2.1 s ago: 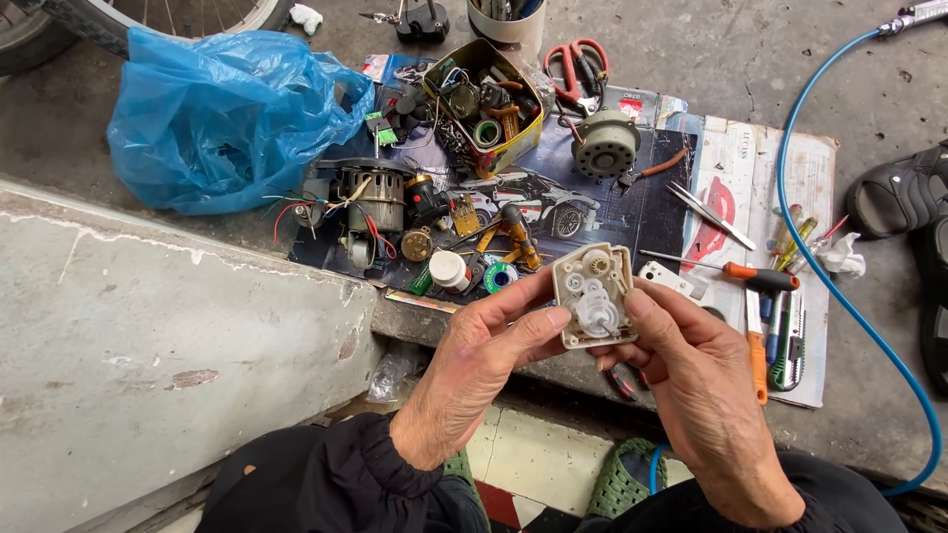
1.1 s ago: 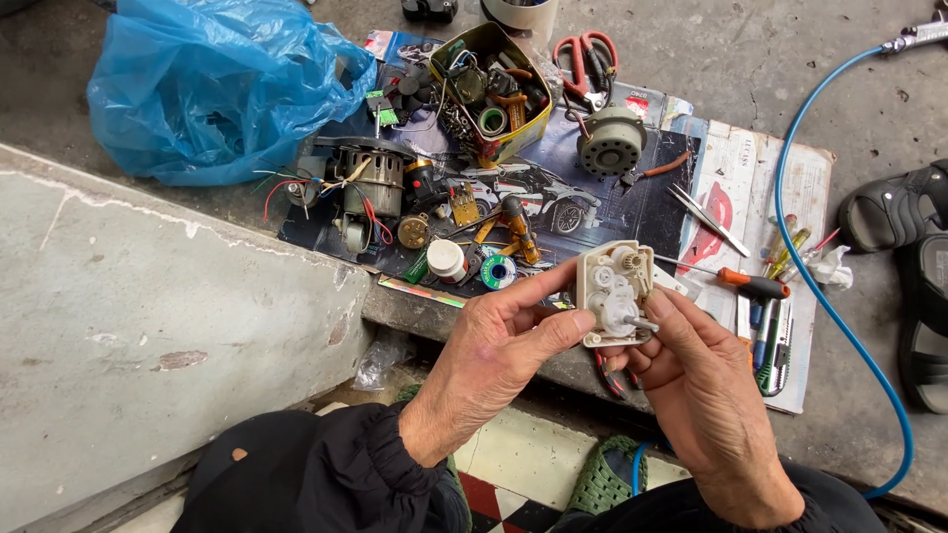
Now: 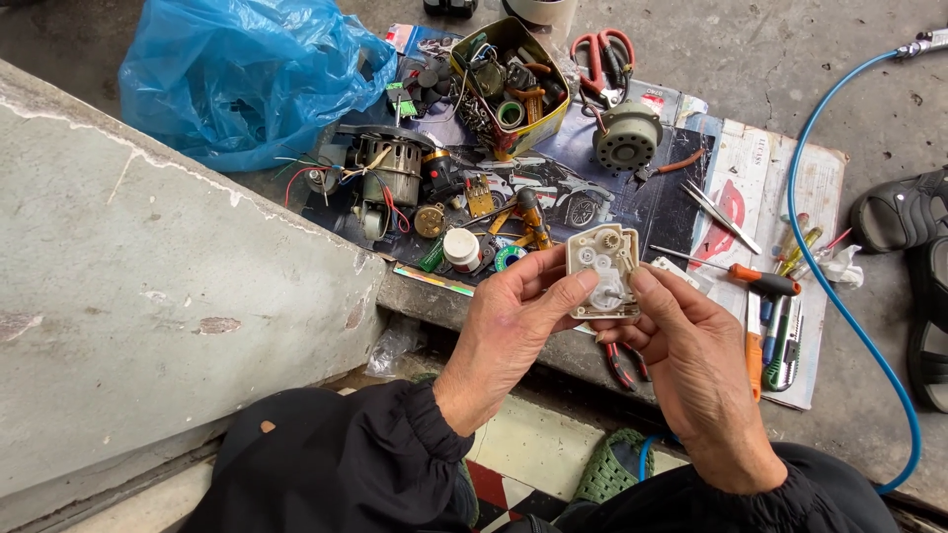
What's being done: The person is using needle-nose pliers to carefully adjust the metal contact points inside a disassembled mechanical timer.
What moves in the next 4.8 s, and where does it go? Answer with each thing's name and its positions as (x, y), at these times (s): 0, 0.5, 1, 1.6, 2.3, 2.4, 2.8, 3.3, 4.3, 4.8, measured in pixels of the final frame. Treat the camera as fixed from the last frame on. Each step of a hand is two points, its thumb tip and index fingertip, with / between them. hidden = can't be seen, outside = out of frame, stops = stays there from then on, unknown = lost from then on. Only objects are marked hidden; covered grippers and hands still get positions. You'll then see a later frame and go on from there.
open white mechanical timer with plastic gears: (603, 272) (596, 266) (604, 274) (597, 282) (587, 384) (581, 400) (557, 432) (537, 432) (538, 418) (532, 424)
left hand: (585, 285)/(590, 255) (577, 277)/(584, 244) (590, 305)/(591, 251) (588, 308)/(590, 249) (568, 417)/(582, 370) (563, 433)/(580, 382) (552, 482)/(549, 387) (532, 484)/(532, 390) (529, 488)/(521, 387) (517, 488)/(512, 386)
right hand: (645, 282)/(619, 267) (638, 276)/(610, 267) (648, 285)/(620, 266) (638, 298)/(637, 264) (679, 398)/(670, 372) (673, 422)/(662, 398) (595, 455)/(596, 442) (564, 457)/(566, 446) (597, 427)/(579, 392) (584, 439)/(567, 398)

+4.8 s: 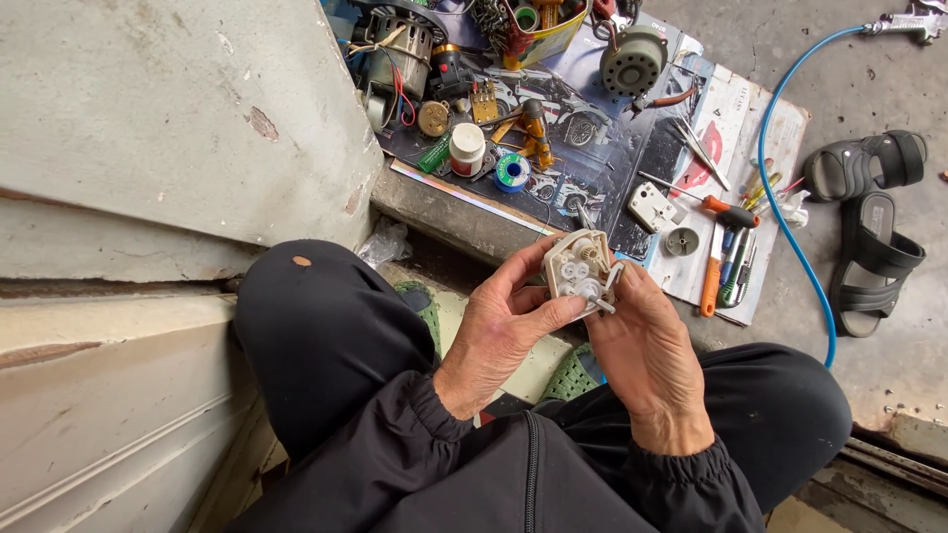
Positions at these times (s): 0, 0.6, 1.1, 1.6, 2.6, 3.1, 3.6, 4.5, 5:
open white mechanical timer with plastic gears: (581, 271) (580, 271) (578, 270) (578, 270) (577, 270) (583, 271) (582, 271) (580, 280) (595, 295)
left hand: (573, 312)/(564, 240) (573, 310)/(564, 242) (575, 310)/(563, 244) (580, 302)/(567, 245) (576, 296)/(568, 244) (584, 307)/(569, 243) (584, 307)/(568, 241) (571, 286)/(582, 268) (589, 295)/(594, 275)
right hand: (626, 283)/(608, 257) (630, 278)/(626, 275) (622, 280)/(617, 274) (616, 281)/(609, 284) (617, 285)/(609, 282) (621, 290)/(619, 291) (620, 289)/(615, 282) (613, 303)/(610, 268) (622, 321)/(630, 279)

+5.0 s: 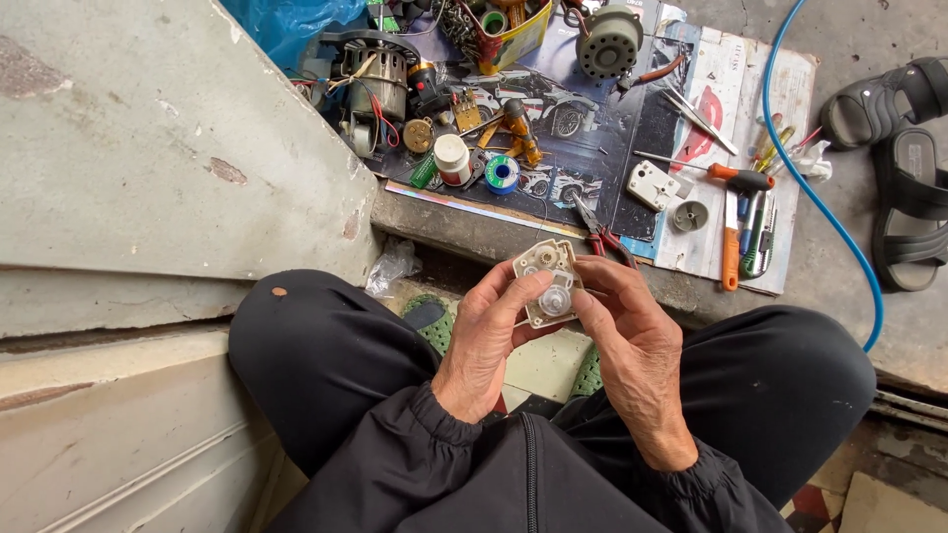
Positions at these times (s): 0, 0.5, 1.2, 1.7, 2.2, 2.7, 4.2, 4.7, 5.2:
open white mechanical timer with plastic gears: (547, 283) (561, 276) (569, 275) (577, 271) (574, 275) (557, 281) (540, 282) stops
left hand: (538, 283)/(550, 262) (552, 275)/(563, 259) (550, 256)/(557, 264) (568, 255)/(567, 254) (575, 272)/(568, 256) (540, 265)/(551, 255) (527, 276)/(530, 254) (523, 285)/(535, 262) (521, 285)/(536, 264)
right hand: (575, 304)/(578, 261) (587, 302)/(589, 263) (598, 292)/(603, 256) (602, 292)/(610, 253) (597, 296)/(604, 260) (570, 290)/(582, 265) (555, 299)/(568, 287) (574, 282)/(560, 264) (562, 283)/(559, 264)

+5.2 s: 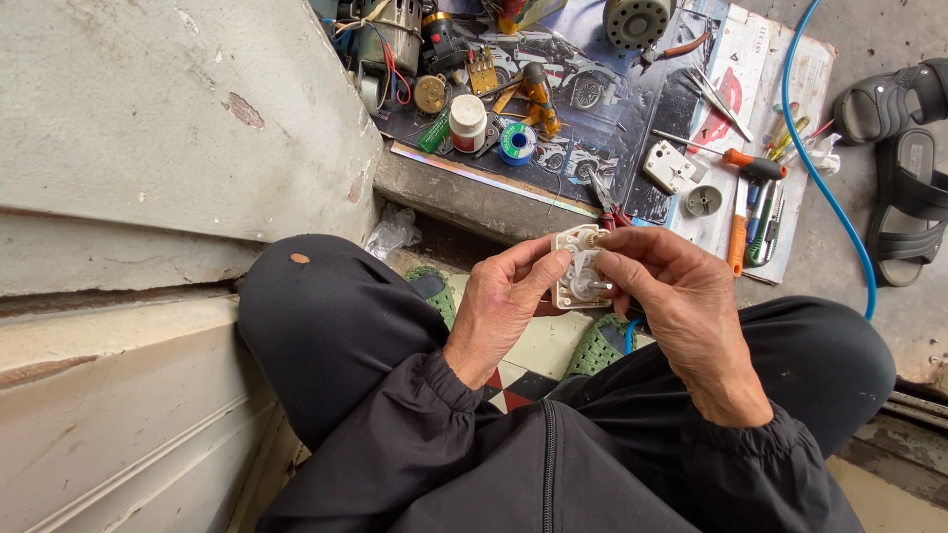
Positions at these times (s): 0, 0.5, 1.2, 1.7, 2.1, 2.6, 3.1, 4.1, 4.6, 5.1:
left hand: (562, 262)/(571, 241) (562, 264)/(572, 245) (560, 265)/(570, 242) (559, 264)/(571, 245) (565, 258)/(569, 243) (560, 275)/(554, 244) (563, 283)/(555, 245) (567, 296)/(554, 235) (560, 281)/(552, 239) (559, 273)/(560, 245)
right hand: (605, 262)/(599, 243) (602, 265)/(601, 250) (602, 271)/(603, 249) (603, 270)/(603, 250) (596, 264)/(599, 255) (592, 263)/(596, 253) (595, 267)/(606, 256) (608, 268)/(614, 251) (589, 271)/(597, 252) (629, 259)/(620, 244)

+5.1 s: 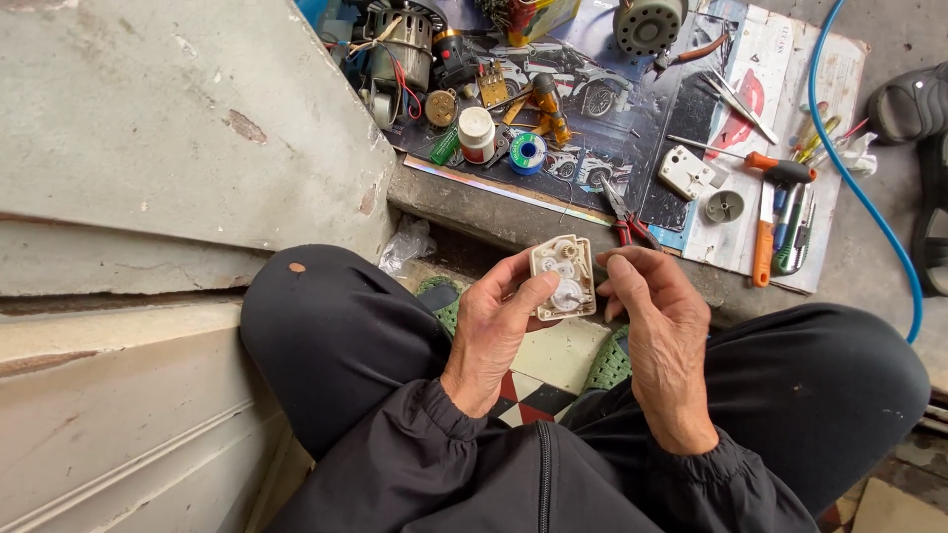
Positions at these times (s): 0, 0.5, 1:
left hand: (547, 284)/(552, 255) (571, 281)/(562, 252) (567, 285)/(562, 262)

